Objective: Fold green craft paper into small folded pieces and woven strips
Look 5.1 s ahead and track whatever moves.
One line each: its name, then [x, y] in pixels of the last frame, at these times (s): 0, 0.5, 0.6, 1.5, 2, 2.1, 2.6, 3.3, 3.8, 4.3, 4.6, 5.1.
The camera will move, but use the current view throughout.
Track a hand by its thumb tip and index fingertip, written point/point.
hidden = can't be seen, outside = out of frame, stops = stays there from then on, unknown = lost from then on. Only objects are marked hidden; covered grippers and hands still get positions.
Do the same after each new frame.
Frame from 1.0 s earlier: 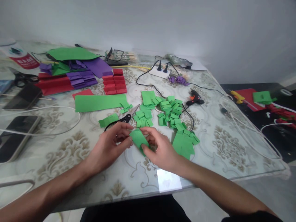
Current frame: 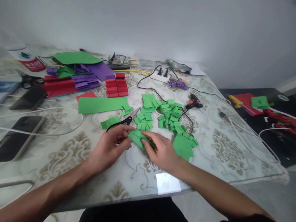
creased green paper strip: [140, 139] [140, 144] [140, 145] [145, 156] [146, 158] [145, 158] [142, 160] [143, 142] [142, 139] [140, 141] [139, 141] [136, 148]
left hand: [133, 137]/[134, 130] [136, 143]/[140, 139] [135, 143]/[139, 139] [136, 150]/[142, 139] [134, 152]/[141, 150] [135, 150]/[139, 149] [135, 143]/[137, 141] [138, 153]/[139, 143] [134, 145]/[135, 144] [131, 140]/[131, 142] [130, 140]/[131, 143] [126, 132]/[129, 136]
right hand: [144, 141]/[140, 133] [144, 143]/[137, 134] [143, 143]/[138, 138] [142, 144]/[145, 143] [141, 144]/[148, 145] [142, 145]/[148, 143] [141, 148]/[143, 139] [149, 134]/[150, 128] [149, 133]/[150, 128] [147, 137]/[149, 130] [148, 135]/[146, 132] [147, 138]/[145, 135]

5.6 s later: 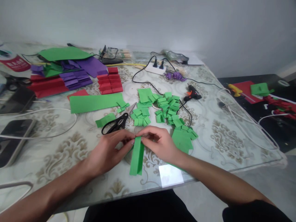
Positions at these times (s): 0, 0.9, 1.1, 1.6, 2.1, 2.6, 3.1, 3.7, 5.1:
creased green paper strip: [137, 155] [128, 164] [128, 162] [126, 164] [151, 167] [150, 158] [148, 160] [142, 169] [141, 153]
left hand: [132, 140]/[135, 140] [123, 148]/[139, 148] [120, 150]/[137, 149] [124, 152]/[134, 156] [134, 166]/[136, 165] [138, 160]/[135, 165] [138, 172]/[137, 167] [135, 169]/[132, 163] [126, 146]/[134, 144]
right hand: [140, 138]/[135, 138] [139, 148]/[139, 143] [139, 147]/[139, 145] [140, 163]/[139, 157] [142, 161]/[141, 156] [143, 162]/[143, 154] [144, 161]/[144, 152] [141, 171]/[145, 159] [144, 145]/[139, 145]

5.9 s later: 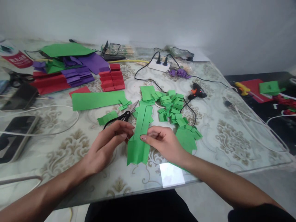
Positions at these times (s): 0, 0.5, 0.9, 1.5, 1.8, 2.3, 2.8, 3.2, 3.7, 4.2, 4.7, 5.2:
creased green paper strip: [140, 136] [140, 137] [140, 137] [148, 168] [148, 168] [147, 149] [142, 138] [142, 140] [141, 140] [141, 141] [145, 136] [137, 138]
left hand: [127, 132]/[133, 130] [137, 137]/[133, 142] [137, 137]/[134, 143] [133, 145]/[138, 145] [132, 147]/[138, 146] [134, 144]/[134, 144] [138, 139]/[136, 144] [136, 136]/[135, 145] [136, 138]/[135, 144] [135, 137]/[134, 144] [130, 134]/[127, 142] [135, 136]/[132, 141]
right hand: [138, 139]/[149, 142] [138, 140]/[147, 142] [137, 139]/[149, 142] [149, 144]/[142, 149] [148, 145]/[141, 148] [144, 144]/[140, 143] [137, 141]/[152, 144] [138, 137]/[150, 143] [138, 139]/[154, 143] [137, 140]/[153, 144] [140, 134]/[155, 140] [138, 137]/[143, 142]

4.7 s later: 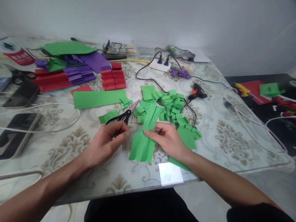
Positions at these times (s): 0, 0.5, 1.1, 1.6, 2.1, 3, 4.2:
creased green paper strip: [146, 135] [138, 137] [132, 135] [137, 139] [139, 139] [133, 147] [136, 137]
left hand: [130, 133]/[127, 140] [136, 134]/[133, 140] [133, 132]/[129, 139] [137, 135]/[133, 143] [139, 140]/[136, 141] [136, 140]/[134, 143] [131, 139]/[134, 131]
right hand: [141, 132]/[156, 139] [139, 135]/[144, 141] [140, 137]/[143, 140] [138, 143]/[142, 134] [149, 134]/[151, 115] [148, 140]/[139, 135] [143, 141]/[141, 142]

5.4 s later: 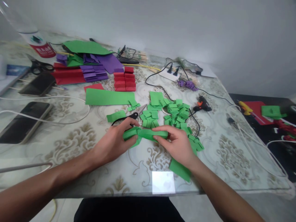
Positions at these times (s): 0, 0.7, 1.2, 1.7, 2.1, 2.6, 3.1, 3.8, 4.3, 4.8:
creased green paper strip: [142, 134] [139, 137] [140, 138] [139, 141] [139, 142] [140, 141] [146, 135] [139, 138] [137, 136] [141, 135]
left hand: [134, 135]/[137, 126] [135, 138]/[140, 130] [138, 136]/[141, 133] [137, 139]/[140, 136] [137, 141]/[142, 137] [139, 140]/[142, 138] [137, 135]/[140, 130] [138, 139]/[143, 134] [137, 138]/[141, 130] [138, 137]/[140, 130]
right hand: [155, 136]/[152, 131] [153, 138]/[147, 137] [153, 140]/[147, 139] [150, 141]/[143, 140] [149, 141]/[145, 142] [149, 141]/[144, 137] [153, 139]/[155, 122] [146, 137]/[144, 138] [146, 137]/[144, 138] [148, 134]/[145, 130]

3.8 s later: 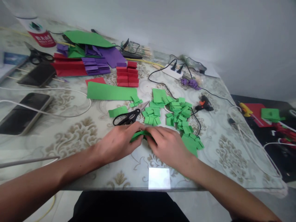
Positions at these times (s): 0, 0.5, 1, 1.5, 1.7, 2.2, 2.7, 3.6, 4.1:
creased green paper strip: [141, 134] [139, 133] [144, 132] [147, 129] [147, 129] [146, 129] [147, 130] [142, 130] [142, 135]
left hand: [140, 136]/[145, 130] [139, 135]/[143, 127] [140, 134]/[143, 127] [138, 129]/[140, 123] [137, 128]/[139, 121] [136, 126]/[139, 121] [138, 128]/[140, 122] stops
right hand: [148, 134]/[146, 134] [148, 134]/[146, 134] [150, 131]/[148, 127] [150, 132]/[155, 118] [150, 132]/[154, 122] [144, 141]/[145, 128] [164, 125]/[150, 124] [152, 145]/[153, 135] [152, 130]/[148, 128]

